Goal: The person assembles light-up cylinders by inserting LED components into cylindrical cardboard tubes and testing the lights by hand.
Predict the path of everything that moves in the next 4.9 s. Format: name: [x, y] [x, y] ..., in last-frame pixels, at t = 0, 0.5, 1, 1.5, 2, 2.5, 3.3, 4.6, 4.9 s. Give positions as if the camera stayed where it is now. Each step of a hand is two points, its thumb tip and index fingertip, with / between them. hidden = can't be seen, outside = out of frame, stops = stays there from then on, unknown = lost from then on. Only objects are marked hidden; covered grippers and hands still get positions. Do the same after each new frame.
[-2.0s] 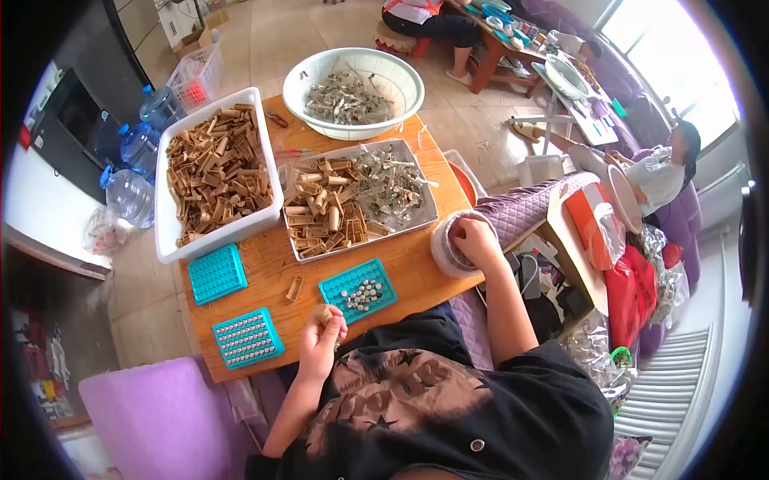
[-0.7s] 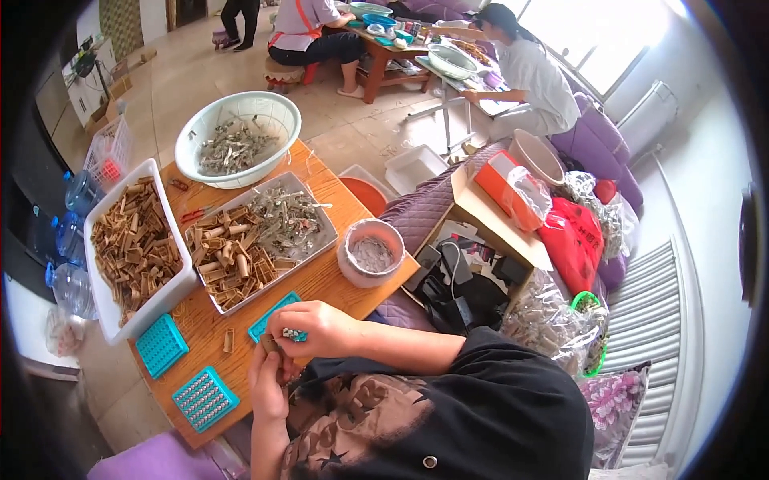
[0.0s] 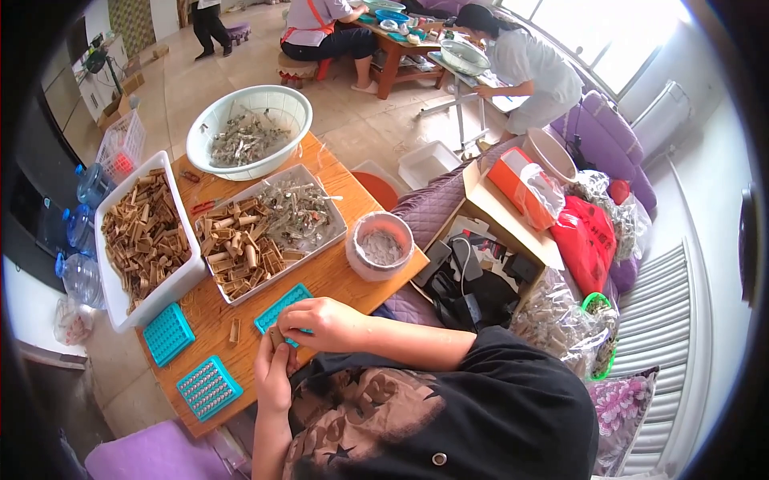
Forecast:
brown tube shell with LED component: [278, 336] [277, 335] [350, 222] [394, 218] hidden hidden hidden hidden hidden
left hand: [282, 342]/[287, 329] [281, 342]/[285, 326] [257, 326]/[277, 293] [244, 338]/[260, 326] [281, 377]/[276, 361] [238, 404]/[210, 354] [235, 404]/[212, 351] stops
right hand: [291, 338]/[286, 328] [289, 336]/[288, 329] [360, 219]/[351, 208] [393, 204]/[394, 207] [404, 212]/[399, 211] [345, 245]/[335, 249] [293, 353]/[290, 356] [305, 351]/[298, 352] [304, 351]/[298, 352]

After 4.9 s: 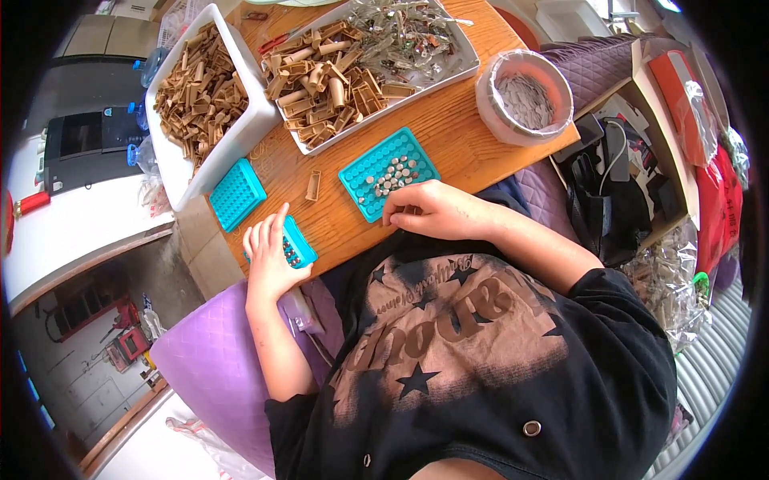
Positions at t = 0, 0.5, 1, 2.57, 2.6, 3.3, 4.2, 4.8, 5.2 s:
teal tray filled with rows of button cells: [282, 246] [282, 246] [282, 246] [269, 235] stops
left hand: [306, 264]/[285, 205] [302, 273]/[276, 210] [298, 271]/[270, 215] [290, 259]/[261, 200] [291, 259]/[262, 200] [286, 260]/[257, 212] [286, 256]/[253, 207] [247, 217]/[224, 176] [246, 221]/[227, 181]
right hand: [397, 222]/[388, 221] [396, 225]/[390, 224] [395, 230]/[391, 229] [428, 176]/[406, 141] [432, 176]/[406, 134] [438, 185]/[392, 130] [438, 195]/[391, 139] unknown

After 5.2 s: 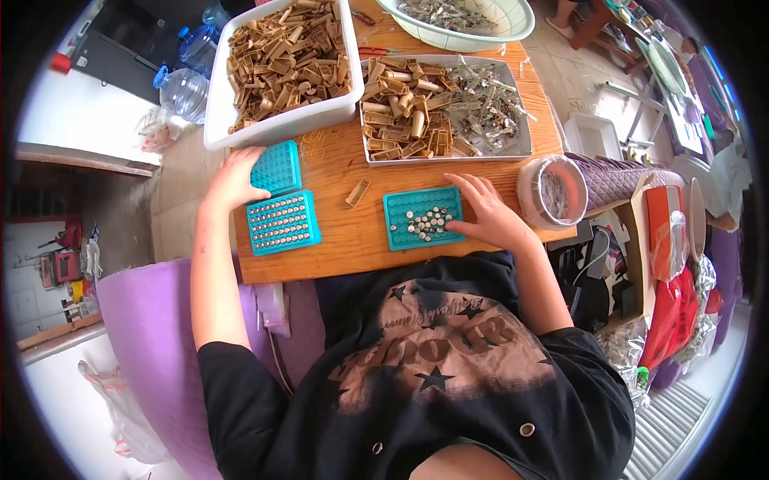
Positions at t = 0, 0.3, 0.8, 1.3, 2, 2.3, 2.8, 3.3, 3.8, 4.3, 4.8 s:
left hand: [261, 196]/[263, 148] [266, 193]/[269, 165] [263, 198]/[260, 181] [266, 190]/[265, 176] [263, 184]/[263, 168] [271, 190]/[268, 175] [272, 190]/[271, 175] [287, 190]/[270, 177] [287, 187]/[267, 177] [279, 185]/[268, 170] [270, 177]/[268, 161]

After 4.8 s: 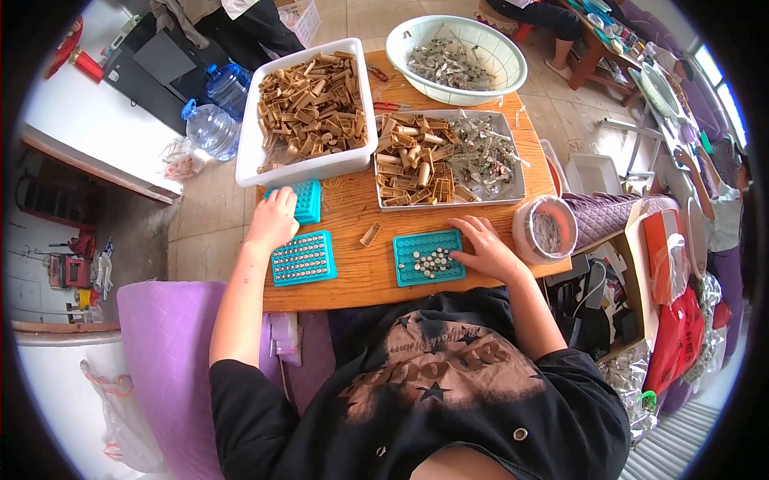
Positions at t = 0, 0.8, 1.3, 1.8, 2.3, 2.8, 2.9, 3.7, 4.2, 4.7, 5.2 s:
empty teal grid tray: [292, 203] [295, 252] [301, 255] [301, 256] [303, 256] [303, 258] [303, 258] [302, 261] [302, 268] [348, 297] [356, 293]
left hand: [292, 217]/[291, 202] [300, 270]/[301, 248] [310, 277]/[307, 256] [303, 288]/[304, 230] [307, 283]/[306, 234] [306, 283]/[306, 236] [306, 284]/[305, 236] [307, 283]/[301, 239] [294, 281]/[246, 243] [329, 309]/[326, 294] [334, 312]/[332, 309]

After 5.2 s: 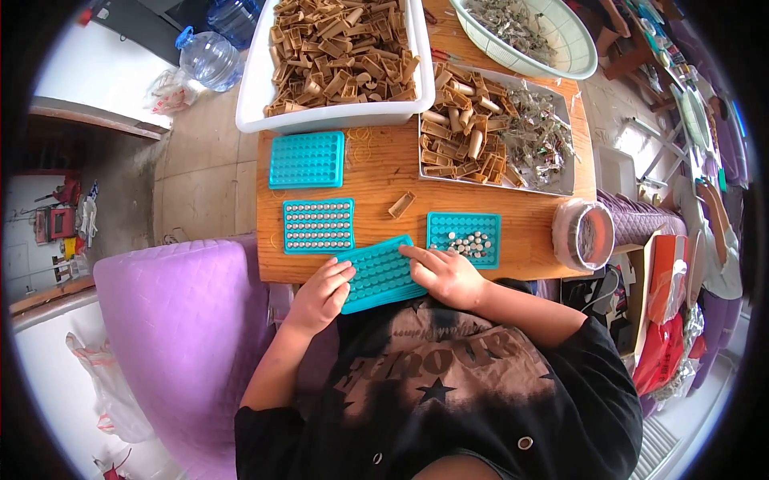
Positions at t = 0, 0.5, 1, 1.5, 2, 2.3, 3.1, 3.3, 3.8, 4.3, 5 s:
teal tray filled with rows of button cells: [318, 226] [318, 226] [318, 226] [318, 226] [304, 231] [302, 232] [298, 205] [303, 180] [306, 159] stops
empty teal grid tray: [379, 274] [380, 280] [378, 278] [381, 274] [381, 272] [378, 271] [372, 253] [368, 253] [368, 252] [365, 250] [356, 232]
left hand: [347, 288]/[347, 288] [354, 293]/[351, 301] [352, 288]/[348, 294] [315, 253]/[312, 216] [307, 251]/[305, 203] [302, 255]/[304, 207] [289, 227]/[291, 179] [293, 205]/[298, 156] [294, 182]/[307, 141] stops
right hand: [425, 278]/[416, 268] [416, 298]/[394, 265] [385, 303]/[343, 254] [384, 290]/[344, 244] [382, 294]/[344, 243] [381, 294]/[342, 244] [374, 280]/[333, 224] [372, 280]/[331, 225] [371, 282]/[331, 227] [369, 281]/[329, 227] [355, 270]/[318, 210]

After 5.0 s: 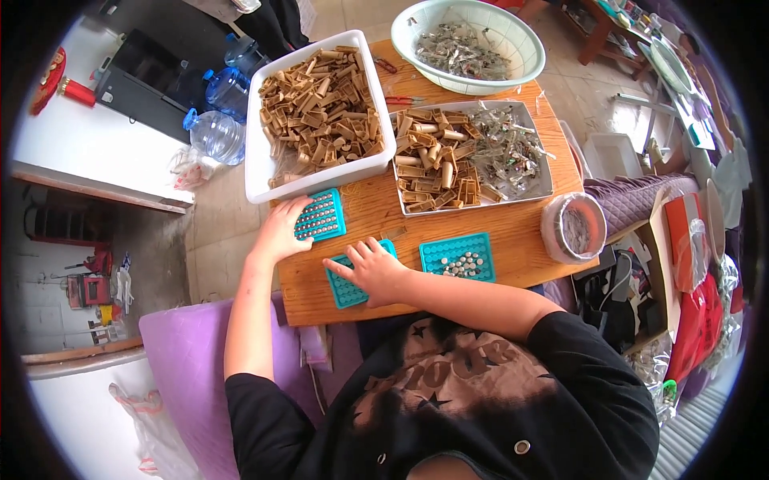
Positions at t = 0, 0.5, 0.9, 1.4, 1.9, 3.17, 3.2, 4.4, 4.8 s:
empty teal grid tray: [363, 272] [363, 273] [357, 271] [325, 266] stops
left hand: [309, 240]/[311, 202] [325, 270]/[308, 245] [330, 293]/[325, 278] [302, 282]/[294, 271] [332, 293]/[330, 239] [434, 295]/[426, 250] [434, 295]/[427, 251] [407, 247]/[411, 253] [425, 251]/[425, 254]
right hand: [369, 306]/[327, 259] [370, 292]/[378, 229] [382, 297]/[395, 252] [353, 293]/[358, 249] [406, 299]/[395, 265] [479, 198]/[476, 184] [475, 189]/[472, 175] [519, 164]/[518, 160] [525, 149]/[523, 147]

